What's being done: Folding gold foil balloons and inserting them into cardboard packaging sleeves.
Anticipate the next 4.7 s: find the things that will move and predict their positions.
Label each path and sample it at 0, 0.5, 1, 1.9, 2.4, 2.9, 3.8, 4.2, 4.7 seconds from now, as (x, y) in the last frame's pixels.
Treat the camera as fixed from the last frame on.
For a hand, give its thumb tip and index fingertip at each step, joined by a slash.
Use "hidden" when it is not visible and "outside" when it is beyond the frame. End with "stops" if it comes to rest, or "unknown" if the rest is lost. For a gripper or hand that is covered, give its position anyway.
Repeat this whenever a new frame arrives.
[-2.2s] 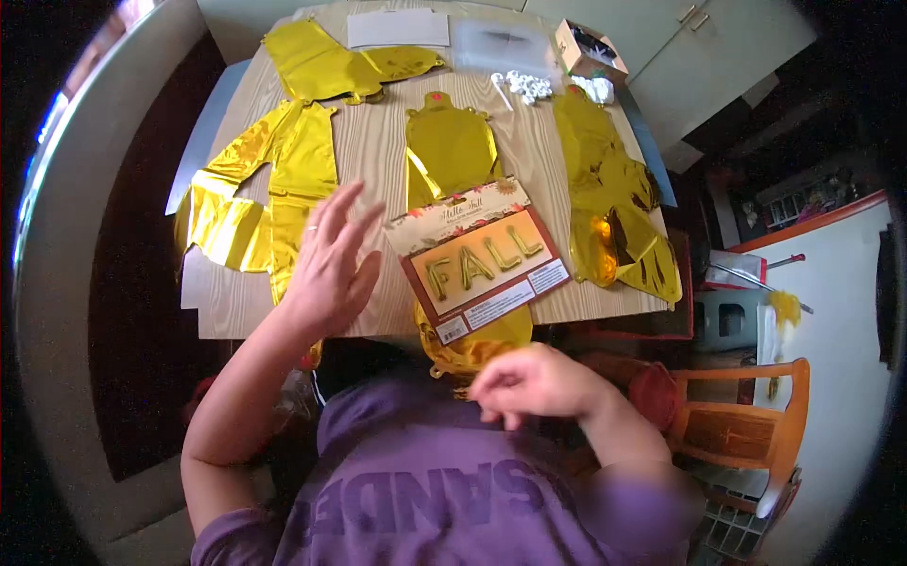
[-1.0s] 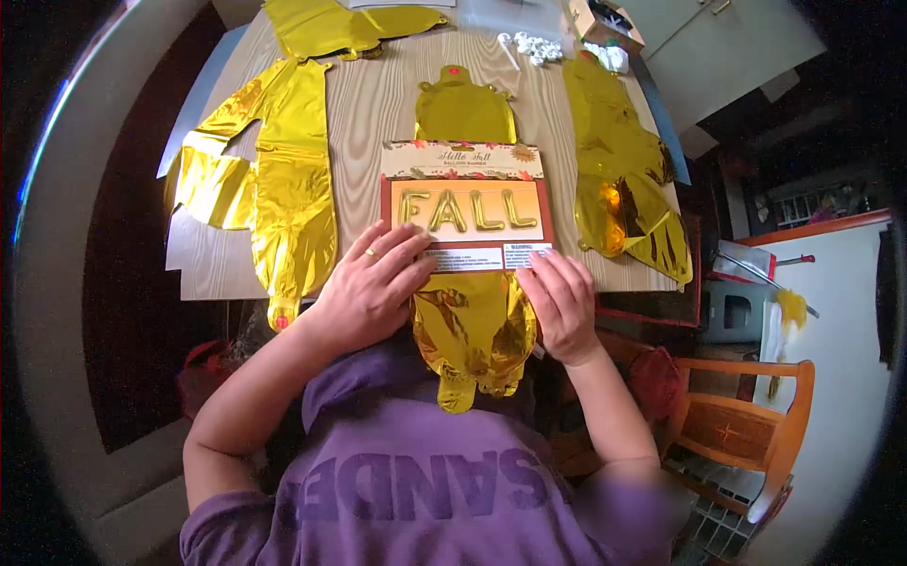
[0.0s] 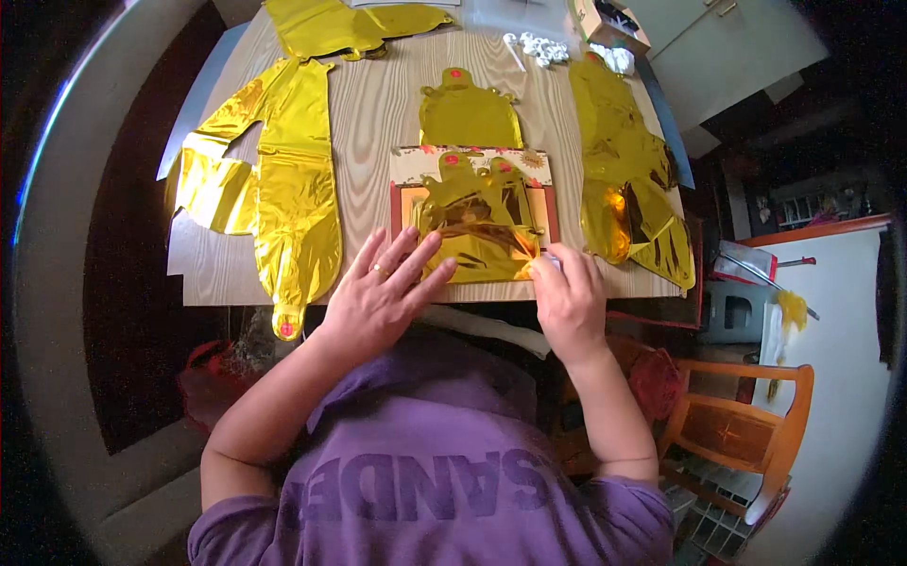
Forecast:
FALL printed cardboard card: (475, 209) (504, 227) (475, 228) (469, 226) (461, 234) (459, 239) (476, 240) (474, 221) (454, 207)
long gold foil balloon: (475, 205) (478, 179) (461, 203) (453, 190) (453, 196) (456, 206) (471, 211) (476, 237) (458, 252)
left hand: (417, 305)/(451, 265) (403, 287)/(421, 255) (438, 316)/(463, 275) (399, 279)/(390, 176) (388, 287)/(401, 184) (406, 320)/(428, 294) (388, 297)/(410, 271) (374, 298)/(428, 258) (364, 311)/(404, 248)
right hand: (532, 274)/(541, 261) (516, 284)/(520, 272) (516, 272)/(485, 262) (450, 297)/(481, 234) (467, 301)/(507, 230) (515, 303)/(511, 285) (518, 305)/(517, 281) (533, 290)/(519, 281) (503, 318)/(488, 313)

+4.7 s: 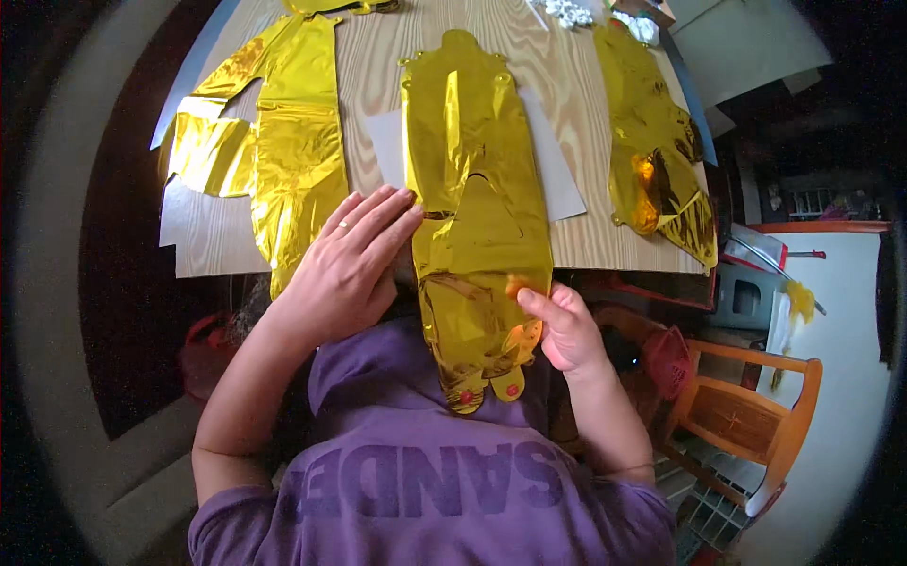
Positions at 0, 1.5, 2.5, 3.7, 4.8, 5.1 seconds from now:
FALL printed cardboard card: (475, 163) (477, 191) stops
long gold foil balloon: (478, 212) (479, 200) (477, 166) (484, 170) (483, 167) (477, 162)
left hand: (372, 276)/(418, 206) (426, 283)/(437, 251) (404, 272)/(421, 250) unknown
right hand: (523, 287)/(507, 281) (540, 288)/(544, 261) (516, 278)/(519, 244) (525, 287)/(537, 248) (526, 273)/(523, 248) (528, 269)/(523, 239)

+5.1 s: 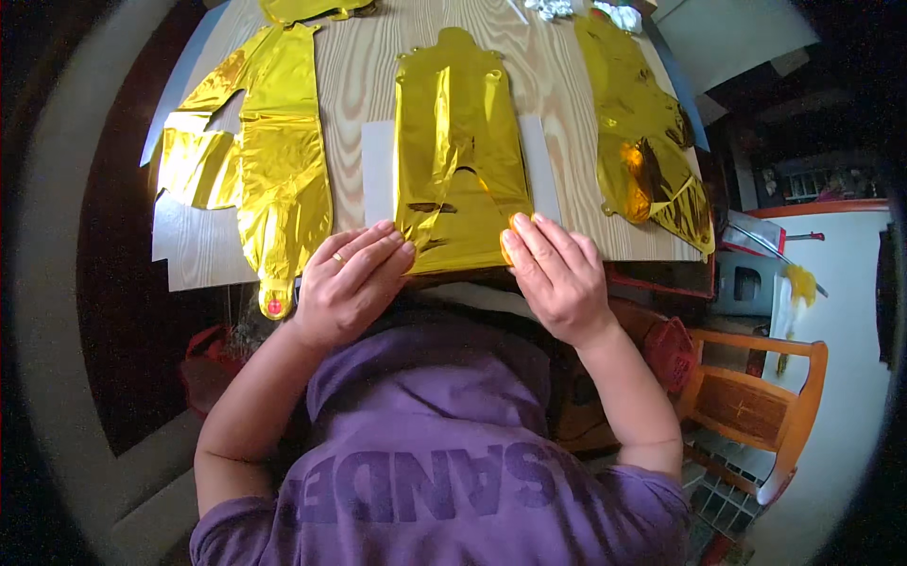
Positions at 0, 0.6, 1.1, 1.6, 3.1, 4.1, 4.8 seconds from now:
FALL printed cardboard card: (458, 191) (457, 217) (464, 5) (466, 155) (453, 165) (453, 165) (450, 187)
long gold foil balloon: (459, 158) (457, 181) (485, 16) (470, 123) (461, 118) (447, 142) (454, 149)
left hand: (396, 271)/(409, 249) (391, 296)/(403, 279) (349, 66)/(384, 24) (393, 243)/(418, 213) (499, 229)/(503, 148) (446, 281)/(455, 207) (441, 266)/(456, 214)
right hand: (518, 264)/(511, 234) (520, 284)/(512, 258) (604, 112)/(601, 67) (540, 231)/(533, 191) (450, 273)/(429, 223) (521, 154)/(525, 120) (539, 145)/(566, 142)

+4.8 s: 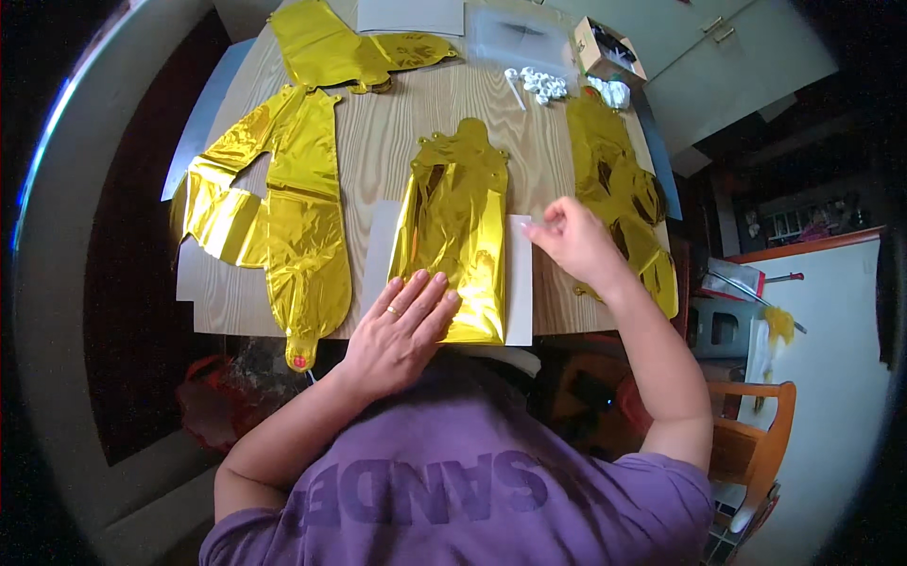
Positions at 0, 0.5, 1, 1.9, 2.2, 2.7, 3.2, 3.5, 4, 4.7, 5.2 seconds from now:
FALL printed cardboard card: (448, 270) (537, 178) (456, 278) (464, 279) stops
long gold foil balloon: (453, 236) (446, 230) (449, 225) (470, 232) (464, 232) (464, 236) (467, 238) (472, 236) (486, 239) (481, 236) (470, 229)
left hand: (438, 334)/(452, 293) (426, 340)/(447, 296) (450, 327)/(467, 282) (410, 302)/(404, 235) (398, 288)/(407, 229) (414, 349)/(434, 313) (419, 344)/(427, 311) (413, 326)/(415, 293) (426, 273)/(413, 226) (411, 273)/(420, 224) (417, 291)/(434, 257)
right hand: (524, 233)/(548, 227) (569, 201)/(566, 207) (520, 283)/(529, 293) (445, 316)/(474, 254) (392, 321)/(408, 261) (522, 333)/(534, 312) (514, 314)/(513, 325) (504, 309)/(498, 318) (510, 311)/(501, 320) (494, 315)/(499, 330) (515, 313)/(536, 311)

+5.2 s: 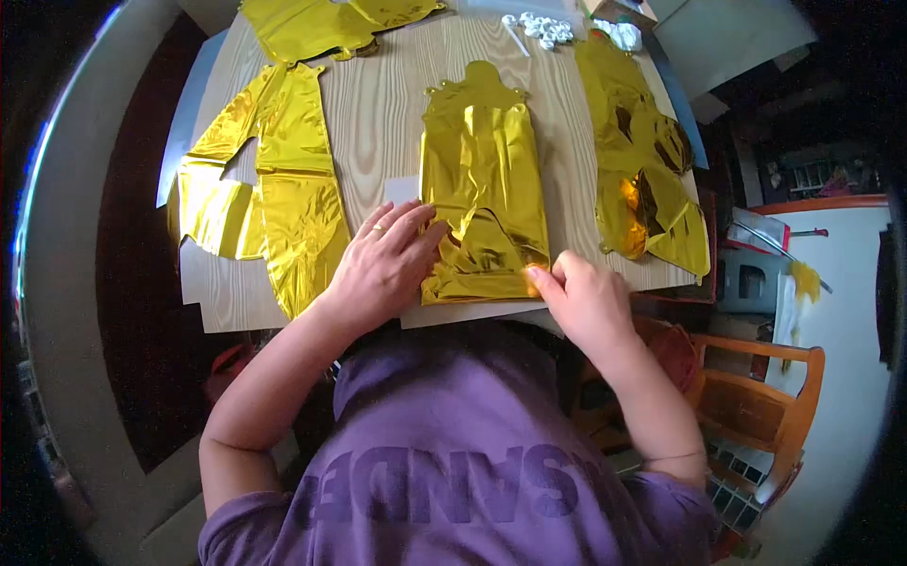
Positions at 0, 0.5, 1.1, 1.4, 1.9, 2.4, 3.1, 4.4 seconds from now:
long gold foil balloon: (482, 190) (478, 185) (478, 183) (475, 183) (476, 182) (475, 181) (476, 178) (472, 173)
left hand: (430, 262)/(444, 224) (426, 252)/(440, 218) (424, 252)/(432, 212) (440, 268)/(443, 214) (465, 295)/(445, 214) (458, 284)/(444, 213) (472, 284)/(473, 215) (466, 263)/(456, 194)
right hand: (538, 277)/(560, 274) (434, 341)/(432, 293) (432, 340)/(427, 304) (431, 346)/(422, 299) (435, 340)/(434, 289) (480, 337)/(509, 264) (463, 341)/(471, 279) (477, 246)/(497, 181)

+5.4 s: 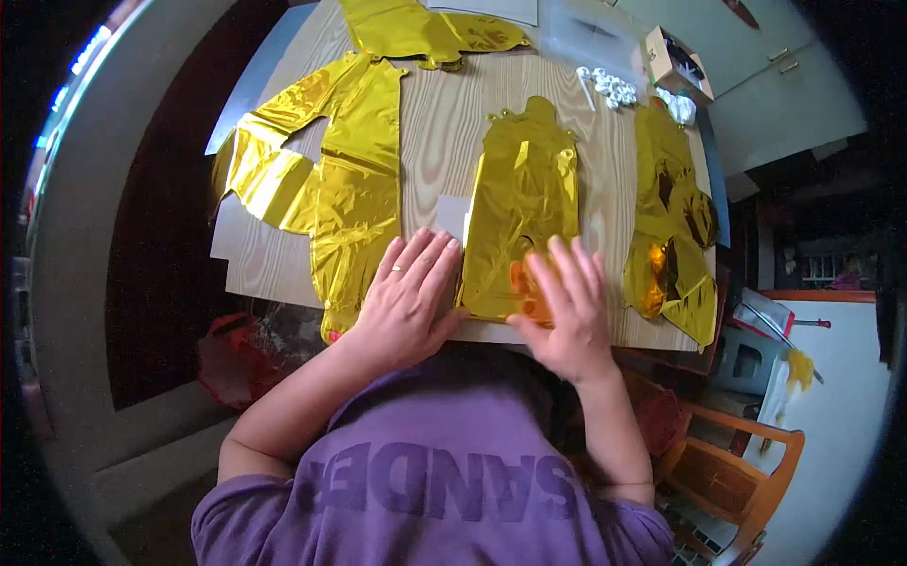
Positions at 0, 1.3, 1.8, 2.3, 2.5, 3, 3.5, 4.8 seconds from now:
long gold foil balloon: (522, 215) (518, 236) (528, 233) stops
left hand: (457, 312)/(452, 240) (450, 309)/(458, 266) (448, 292)/(450, 246) (481, 285)/(475, 232) (483, 282)/(479, 231) (482, 291)/(482, 254) (485, 297)/(500, 250) (461, 280)/(495, 239)
right hand: (515, 315)/(535, 255) (575, 338)/(573, 334) (563, 308)/(552, 309) (576, 296)/(564, 298) (569, 283)/(565, 283) (570, 281)/(569, 284) (565, 283)/(565, 284) (456, 361)/(469, 294)

